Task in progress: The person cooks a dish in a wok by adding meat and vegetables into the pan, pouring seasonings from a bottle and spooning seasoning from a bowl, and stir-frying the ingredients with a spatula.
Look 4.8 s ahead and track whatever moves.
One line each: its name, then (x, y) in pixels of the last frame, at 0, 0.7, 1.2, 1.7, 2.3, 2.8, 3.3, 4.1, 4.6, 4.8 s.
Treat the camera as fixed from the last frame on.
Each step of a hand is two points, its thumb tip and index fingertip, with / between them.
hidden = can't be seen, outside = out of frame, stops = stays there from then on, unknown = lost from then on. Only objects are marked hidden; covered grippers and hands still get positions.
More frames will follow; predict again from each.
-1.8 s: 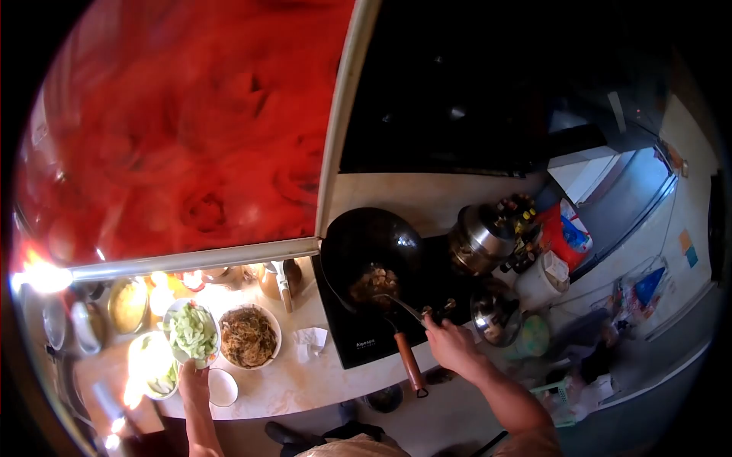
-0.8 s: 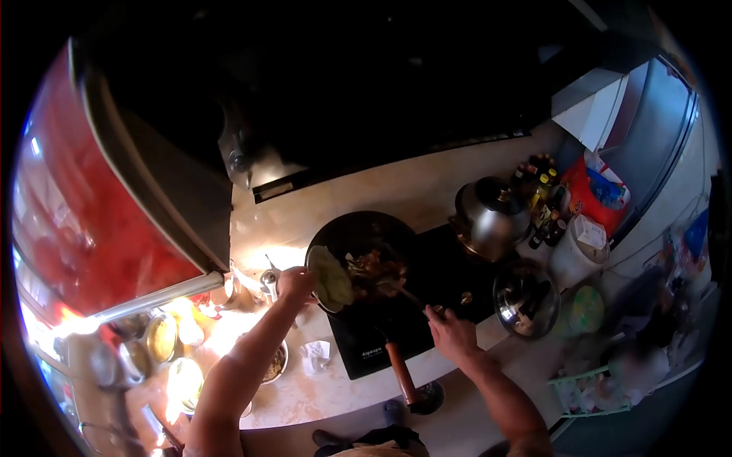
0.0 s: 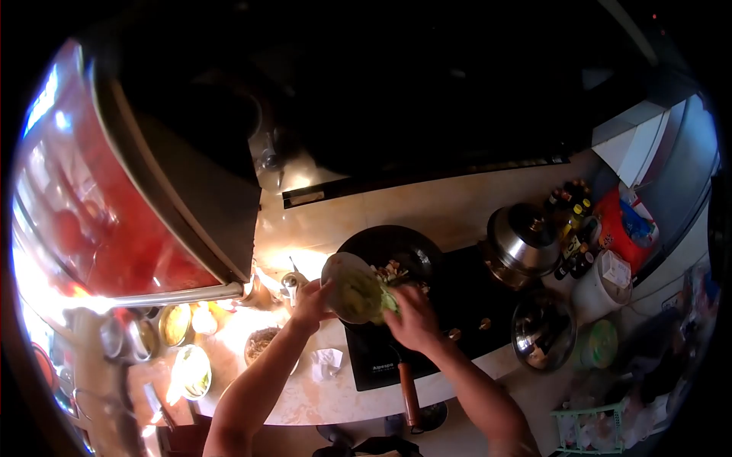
white floral plate: (351, 288) (345, 268) (350, 263) (310, 301) (305, 406) stops
metal spatula: hidden hidden hidden hidden (438, 320) (392, 330) (415, 336) (408, 289) (428, 319) (400, 307)
sliced green vegetables: (364, 296) (376, 309) (376, 309) (376, 309) (376, 309) (376, 309) (374, 302) (376, 292) (370, 303) (365, 293)
browned meat pieces: (395, 274) (395, 274) (395, 274) (395, 274) (395, 274) (395, 274) (395, 274) (353, 328) (333, 322) hidden
left hand: (331, 279)/(337, 283) (322, 262)/(332, 264) (322, 257)/(337, 259) (276, 305)/(293, 306) (287, 414)/(296, 412) (266, 421)/(262, 413) (376, 389)/(406, 396) (407, 399)/(411, 402) (413, 393)/(415, 397) (413, 394)/(414, 398)
right hand: (386, 310)/(392, 289) (347, 273)/(349, 265) (379, 280)/(381, 277) (403, 307)/(406, 304) (448, 344)/(455, 323) (406, 357)/(410, 335) (447, 377)/(445, 351) (426, 301)/(438, 307) (448, 318)/(464, 323) (420, 314)/(425, 325)

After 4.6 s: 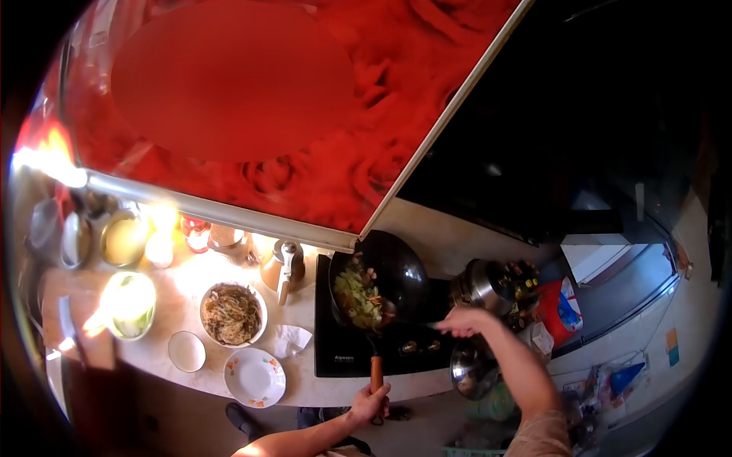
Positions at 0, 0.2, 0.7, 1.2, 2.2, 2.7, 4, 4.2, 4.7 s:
metal spatula: (416, 323) (393, 308) (401, 326) (402, 322) (420, 318) (439, 290) (423, 319) (411, 307) (426, 313)
sliced green vegetables: (358, 296) (354, 285) (358, 297) (368, 285) (386, 295) (382, 294) (380, 309) (380, 301) (384, 296)
right hand: (436, 327)/(445, 334) (411, 318)/(411, 328) (419, 358)/(425, 341) (408, 344)/(415, 329) (433, 341)/(434, 325) (454, 306)/(458, 309) (447, 341)/(447, 328) (435, 328)/(431, 313) (451, 332)/(447, 316)

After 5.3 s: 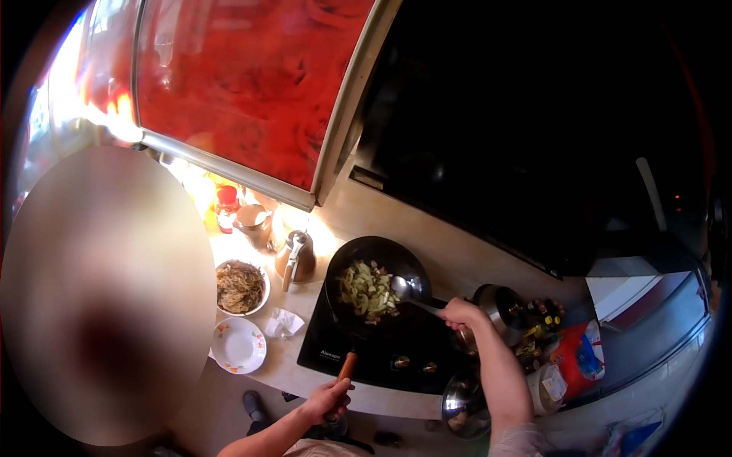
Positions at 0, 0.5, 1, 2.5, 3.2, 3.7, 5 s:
metal spatula: (421, 302) (431, 303) (400, 304) (415, 314) (394, 321) (403, 338) (411, 306)
sliced green vegetables: (367, 291) (361, 301) (358, 287) (368, 294) (359, 306) (373, 294) (375, 285)
left hand: (347, 380)/(352, 388) (319, 382)/(337, 390) (236, 376)/(244, 381) (344, 380)/(353, 391) stops
right hand: (439, 313)/(447, 322) (451, 314)/(458, 316) (419, 327)/(421, 323) (429, 325)/(432, 334) (411, 349)/(412, 328) (425, 370)/(427, 350) (431, 330)/(426, 313)

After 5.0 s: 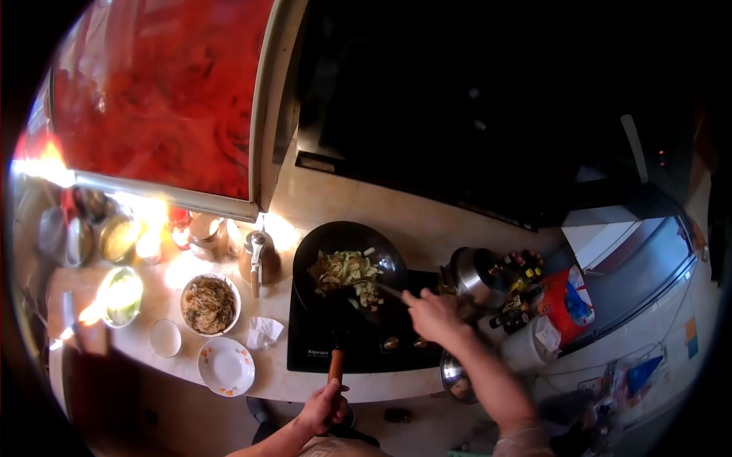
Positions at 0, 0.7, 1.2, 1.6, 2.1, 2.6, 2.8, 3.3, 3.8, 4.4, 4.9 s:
metal spatula: (389, 290) (410, 281) (399, 281) (366, 296) (408, 292) (379, 291) (372, 276) (384, 292) (365, 304) (379, 298) (389, 293)
sliced green vegetables: (347, 275) (345, 275) (334, 292) (327, 280) (338, 294) (337, 273) (338, 275) (346, 285) (347, 294) (354, 288) (353, 283)
right hand: (415, 312)/(406, 294) (432, 292)/(435, 296) (423, 300)/(429, 298) (384, 302)/(389, 314) (433, 298)/(442, 298) (398, 298)/(403, 309) (392, 292)/(400, 295) (391, 318)/(393, 299) (375, 336)/(373, 314) (381, 324)/(383, 307) (398, 319)/(400, 302)

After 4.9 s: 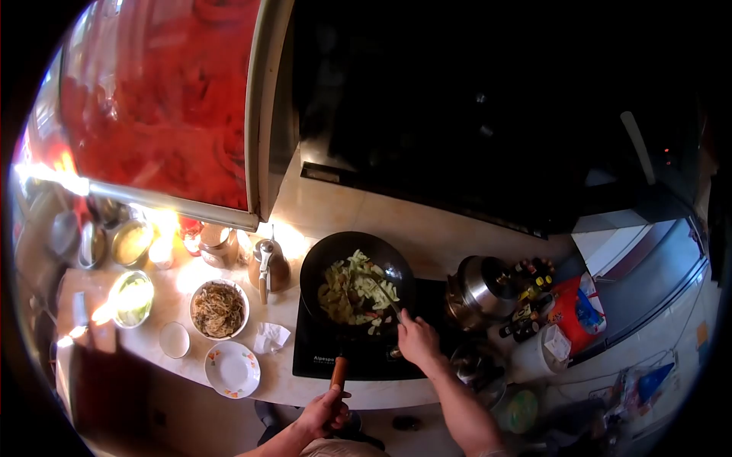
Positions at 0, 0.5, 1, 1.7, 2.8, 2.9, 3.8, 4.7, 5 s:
metal spatula: (392, 302) (393, 308) (381, 316) (384, 307) (406, 331) (399, 326) (397, 295) (366, 321) (419, 286)
sliced green vegetables: (357, 291) (354, 298) (348, 299) (350, 301) (358, 304) (359, 302) (344, 289) stops
right hand: (401, 328)/(404, 311) (413, 337)/(415, 319) (389, 345)/(394, 326) (398, 335)/(399, 319) (429, 360)/(427, 339) (424, 355)/(419, 333) (439, 312)/(420, 295) (390, 345)/(390, 329) (440, 299)/(443, 300)

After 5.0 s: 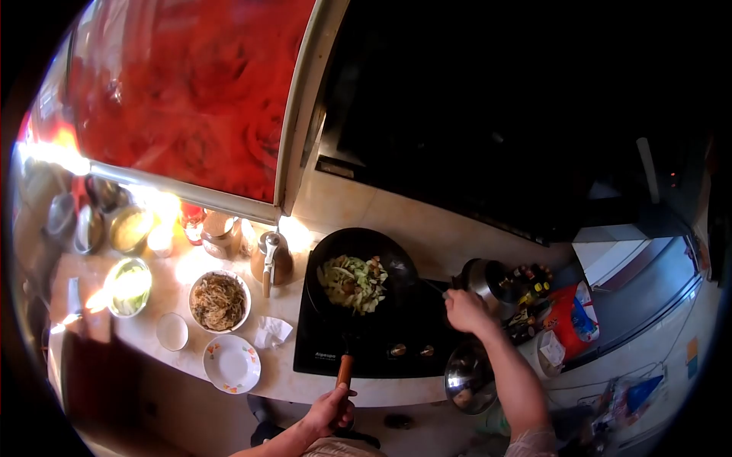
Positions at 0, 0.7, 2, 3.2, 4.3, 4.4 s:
metal spatula: (429, 287) (421, 300) (395, 298) (381, 284) (407, 336) (400, 326)
sliced green vegetables: (352, 283) (351, 298) (346, 285) (357, 299) (369, 305) (368, 304)
right hand: (449, 300)/(451, 301) (445, 306)/(453, 310) (415, 315)/(424, 313) (389, 311)/(393, 300) (430, 366)/(430, 349) (416, 350)/(417, 333)

